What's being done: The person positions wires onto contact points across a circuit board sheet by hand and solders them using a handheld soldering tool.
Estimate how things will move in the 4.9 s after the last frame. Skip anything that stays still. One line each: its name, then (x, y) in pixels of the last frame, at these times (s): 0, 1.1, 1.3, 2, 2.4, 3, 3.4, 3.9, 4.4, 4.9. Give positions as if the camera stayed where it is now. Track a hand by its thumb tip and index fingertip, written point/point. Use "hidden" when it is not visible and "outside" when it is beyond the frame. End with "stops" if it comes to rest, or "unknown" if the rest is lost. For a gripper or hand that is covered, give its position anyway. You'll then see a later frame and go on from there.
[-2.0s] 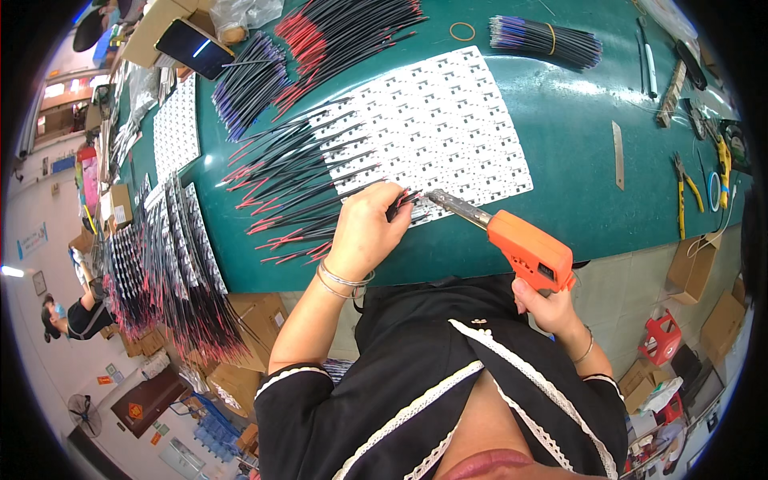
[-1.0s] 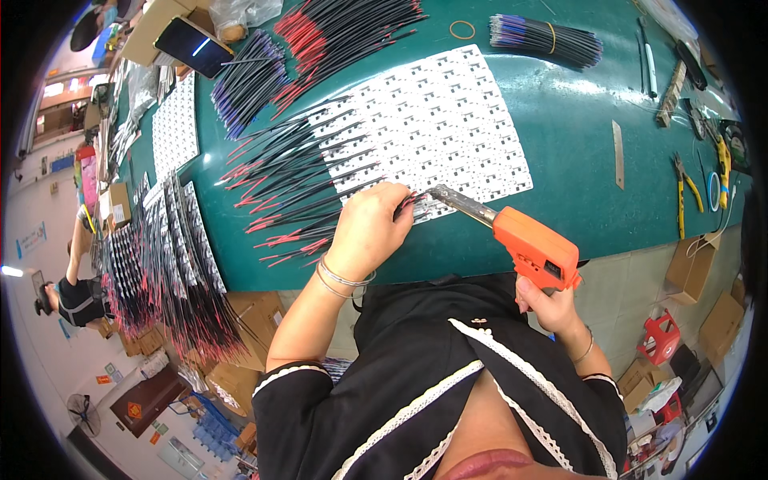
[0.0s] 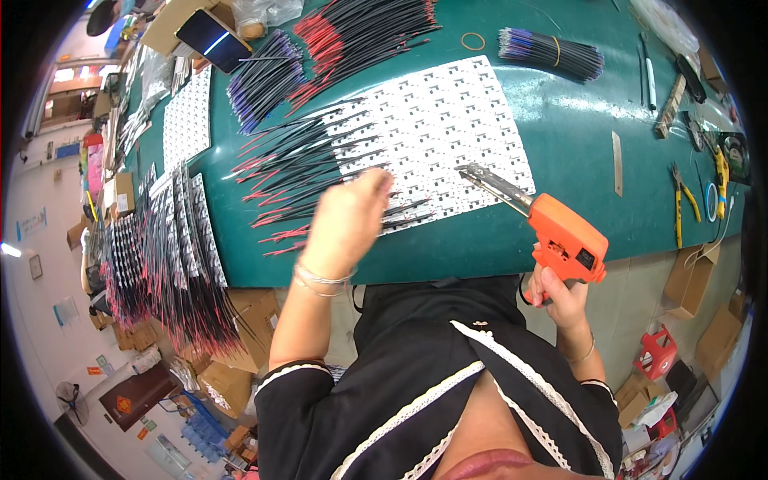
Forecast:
orange soldering gun: (560, 230) (559, 218) (555, 220) (525, 231) (521, 231) (525, 233) (543, 228) (543, 216) (524, 220) (519, 217)
small bunch of red-tipped black wires: (374, 192) (302, 145) (372, 169) (402, 188) (403, 189) (403, 186) (406, 189) (386, 168) (396, 175) (396, 175)
left hand: (381, 184)/(378, 179) (325, 141)/(317, 131) (386, 170)/(384, 160) (408, 194)/(404, 185) (408, 194)/(404, 185) (412, 192)/(405, 184) (411, 195)/(406, 185) (405, 170)/(400, 162) (408, 175)/(401, 171) (407, 175)/(400, 171)
right hand: (544, 269)/(536, 245) (545, 259)/(536, 231) (540, 261)/(533, 239) (516, 270)/(514, 243) (513, 269)/(511, 245) (517, 271)/(513, 243) (531, 265)/(524, 249) (531, 253)/(522, 235) (514, 260)/(512, 231) (509, 256)/(507, 233)

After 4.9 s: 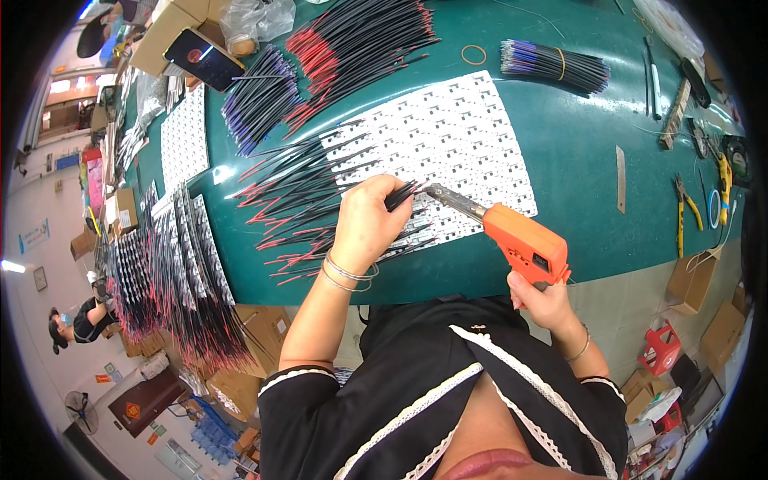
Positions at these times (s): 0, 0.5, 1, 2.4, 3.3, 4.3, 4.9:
orange soldering gun: (518, 238) (525, 239) (523, 238) (538, 222) (522, 223) (519, 224) (541, 207)
small bunch of red-tipped black wires: (396, 197) (395, 194) (394, 192) (380, 173) (390, 184) (393, 180) (386, 183)
left hand: (407, 197)/(399, 193) (407, 197)/(400, 191) (406, 196)/(401, 191) (385, 181)/(383, 169) (402, 185)/(393, 182) (405, 185)/(393, 183) (399, 181)/(392, 180)
right hand: (509, 277)/(507, 254) (515, 278)/(513, 250) (513, 277)/(512, 250) (527, 260)/(519, 245) (511, 265)/(510, 239) (512, 261)/(510, 247) (530, 248)/(519, 231)

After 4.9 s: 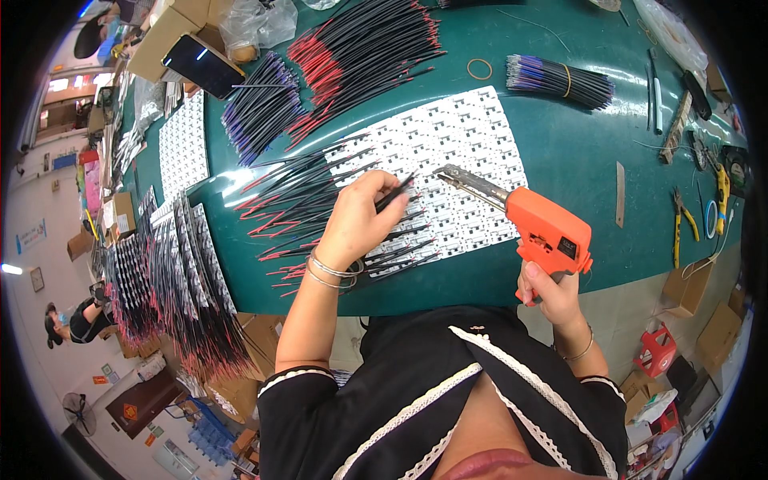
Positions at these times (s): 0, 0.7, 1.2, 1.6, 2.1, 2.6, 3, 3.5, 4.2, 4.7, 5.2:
orange soldering gun: (541, 223) (526, 216) (518, 219) (518, 219) (517, 221) (547, 199) (542, 185) (527, 198) (520, 202) stops
small bunch of red-tipped black wires: (389, 197) (382, 184) (385, 184) (386, 183) (388, 182) (389, 183) (364, 176) (377, 168) (380, 170) stops
left hand: (402, 195)/(394, 194) (396, 184)/(390, 179) (399, 186)/(391, 182) (398, 186)/(391, 184) (399, 187)/(394, 185) (397, 187)/(392, 182) (373, 179)/(371, 169) (391, 172)/(382, 166) (395, 169)/(387, 168) stops
right hand: (529, 264)/(519, 246) (519, 255)/(518, 262) (507, 261)/(506, 232) (510, 257)/(508, 250) (511, 258)/(509, 251) (532, 245)/(522, 225) (529, 230)/(518, 207) (520, 240)/(514, 231) (512, 241)/(506, 228) (507, 240)/(507, 239) (513, 241)/(510, 238)

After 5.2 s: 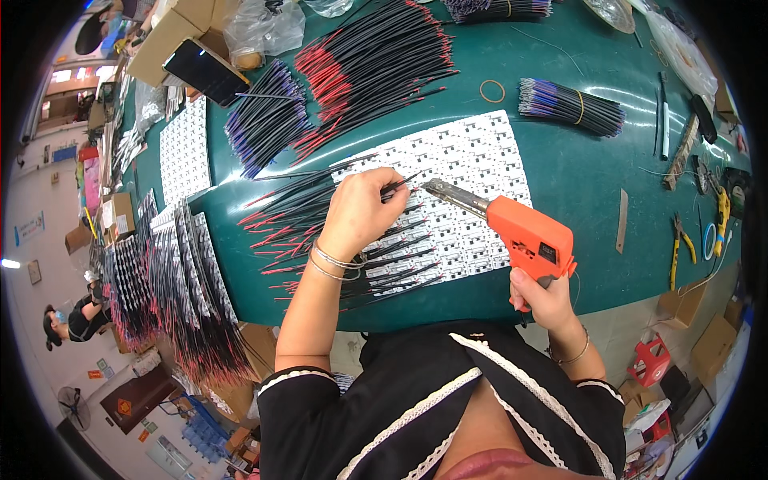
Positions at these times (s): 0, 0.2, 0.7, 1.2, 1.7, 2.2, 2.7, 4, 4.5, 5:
orange soldering gun: (524, 230) (521, 232) (556, 207) (528, 202) (520, 210) (514, 212) (516, 215) (531, 167) (518, 190) (512, 192)
small bunch of red-tipped black wires: (391, 188) (394, 186) (393, 188) (379, 180) (384, 181) (385, 182) (387, 180) (369, 171) (385, 168) (384, 168)
left hand: (404, 190)/(398, 187) (405, 191)/(400, 186) (403, 192)/(398, 186) (391, 177)/(389, 171) (398, 177)/(393, 174) (399, 178)/(394, 175) (398, 179)/(397, 178) (376, 175)/(380, 161) (395, 165)/(392, 160) (392, 164)/(392, 160)
right hand: (516, 267)/(513, 263) (513, 267)/(511, 266) (537, 251)/(530, 231) (519, 243)/(517, 236) (509, 254)/(508, 233) (505, 252)/(505, 246) (509, 252)/(509, 245) (520, 211)/(518, 198) (510, 233)/(507, 213) (506, 228)/(507, 228)

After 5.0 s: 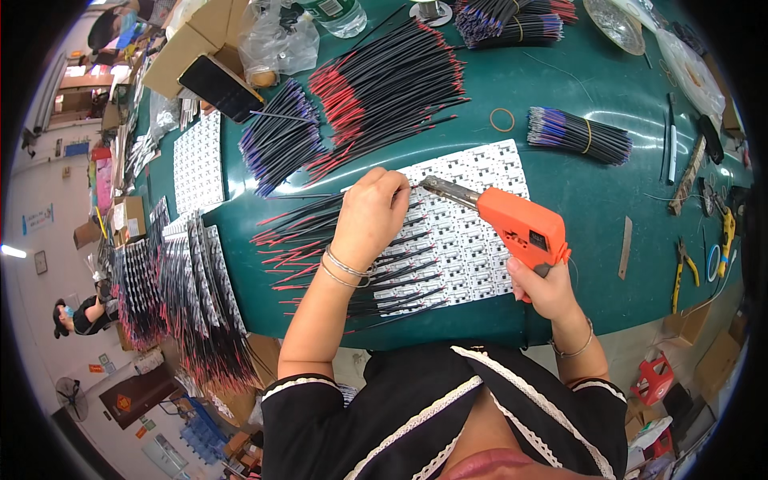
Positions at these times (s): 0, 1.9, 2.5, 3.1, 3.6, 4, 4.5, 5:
orange soldering gun: (517, 222) (598, 203) (598, 198) (602, 198) (602, 194) (606, 200) (602, 181) (551, 192)
thick bunch of red-tipped black wires: hidden (401, 75) (291, 66) (316, 34) (247, 67) (312, 82) (370, 108) (376, 163)
left hand: (403, 190)/(403, 187) (420, 92)/(415, 76) (282, 44)/(285, 41) (330, 22)/(337, 24) (215, 51)/(224, 45) (313, 63)/(318, 58) (374, 122)/(366, 114) (389, 173)/(377, 162)
right hand: (510, 258)/(511, 257) (583, 236)/(569, 213) (582, 228)/(568, 205) (586, 225)/(571, 201) (587, 222)/(572, 198) (593, 224)/(577, 201) (585, 224)/(568, 194) (536, 235)/(524, 212)

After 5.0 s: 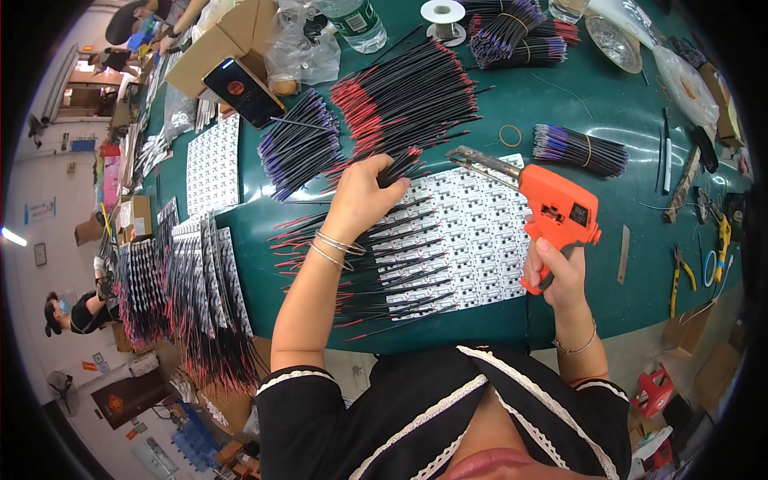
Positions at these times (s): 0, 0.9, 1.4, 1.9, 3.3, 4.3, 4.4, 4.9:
orange soldering gun: (554, 202) (521, 216) (529, 216) (521, 217) (544, 223) (576, 325) (568, 332) (557, 336)
thick bunch of red-tipped black wires: (391, 173) (398, 181) (400, 181) (398, 178) (403, 178) (442, 285) stops
left hand: (404, 183)/(392, 172) (409, 187)/(400, 185) (409, 185)/(399, 182) (410, 185)/(402, 180) (410, 185)/(402, 181) (454, 295)/(445, 286) (454, 294)/(444, 286) (454, 295)/(445, 292)
right hand: (541, 241)/(529, 220) (512, 252)/(512, 251) (517, 254)/(514, 248) (512, 253)/(512, 254) (528, 260)/(525, 252) (557, 356)/(554, 340) (550, 363)/(549, 355) (540, 369)/(541, 353)

